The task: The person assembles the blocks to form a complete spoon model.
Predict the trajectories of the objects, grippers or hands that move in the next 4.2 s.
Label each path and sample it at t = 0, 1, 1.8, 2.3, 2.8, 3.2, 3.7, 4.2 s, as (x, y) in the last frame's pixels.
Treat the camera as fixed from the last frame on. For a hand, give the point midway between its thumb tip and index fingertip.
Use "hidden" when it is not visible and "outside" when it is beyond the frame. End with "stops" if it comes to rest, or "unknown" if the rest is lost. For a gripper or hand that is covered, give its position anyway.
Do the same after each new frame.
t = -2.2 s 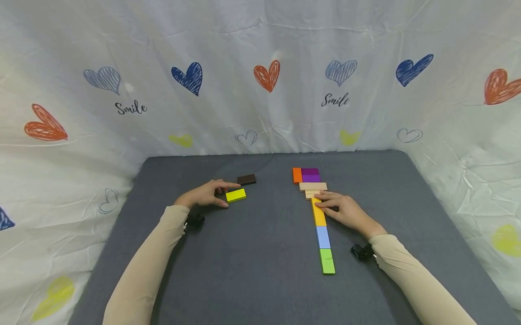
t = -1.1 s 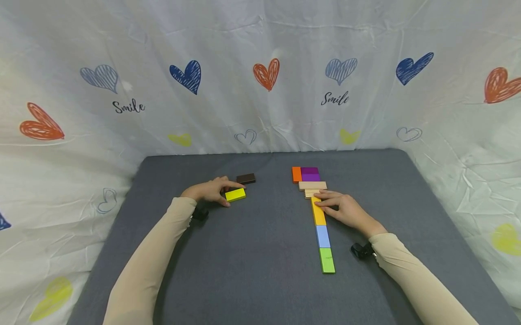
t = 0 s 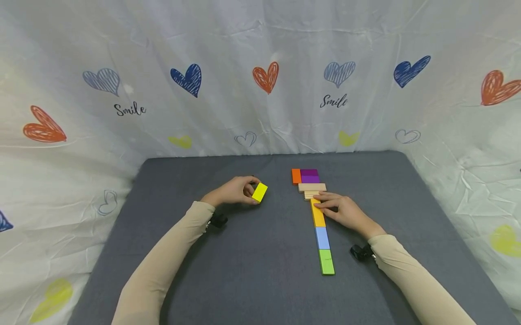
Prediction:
yellow rectangular block: (260, 192) (293, 181) (319, 170) (324, 173) stops
left hand: (257, 193) (289, 185) (315, 170) (320, 172) stops

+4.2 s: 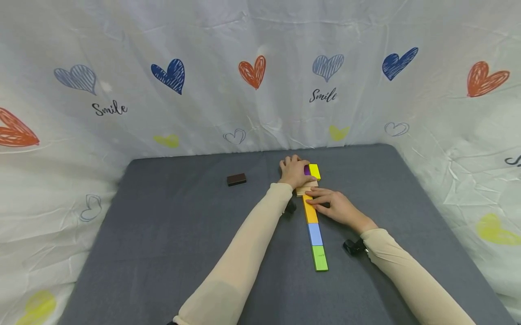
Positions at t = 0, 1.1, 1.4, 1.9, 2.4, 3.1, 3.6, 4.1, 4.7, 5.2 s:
dark brown rectangular block: (236, 180) (236, 180) (236, 180) (235, 180) (236, 179) (236, 179) (242, 177) (258, 168) (277, 158) (290, 157)
left hand: (310, 170) (277, 160) (247, 168) (231, 181) (230, 181) (228, 181) (234, 179) (251, 169) (270, 160) (283, 157)

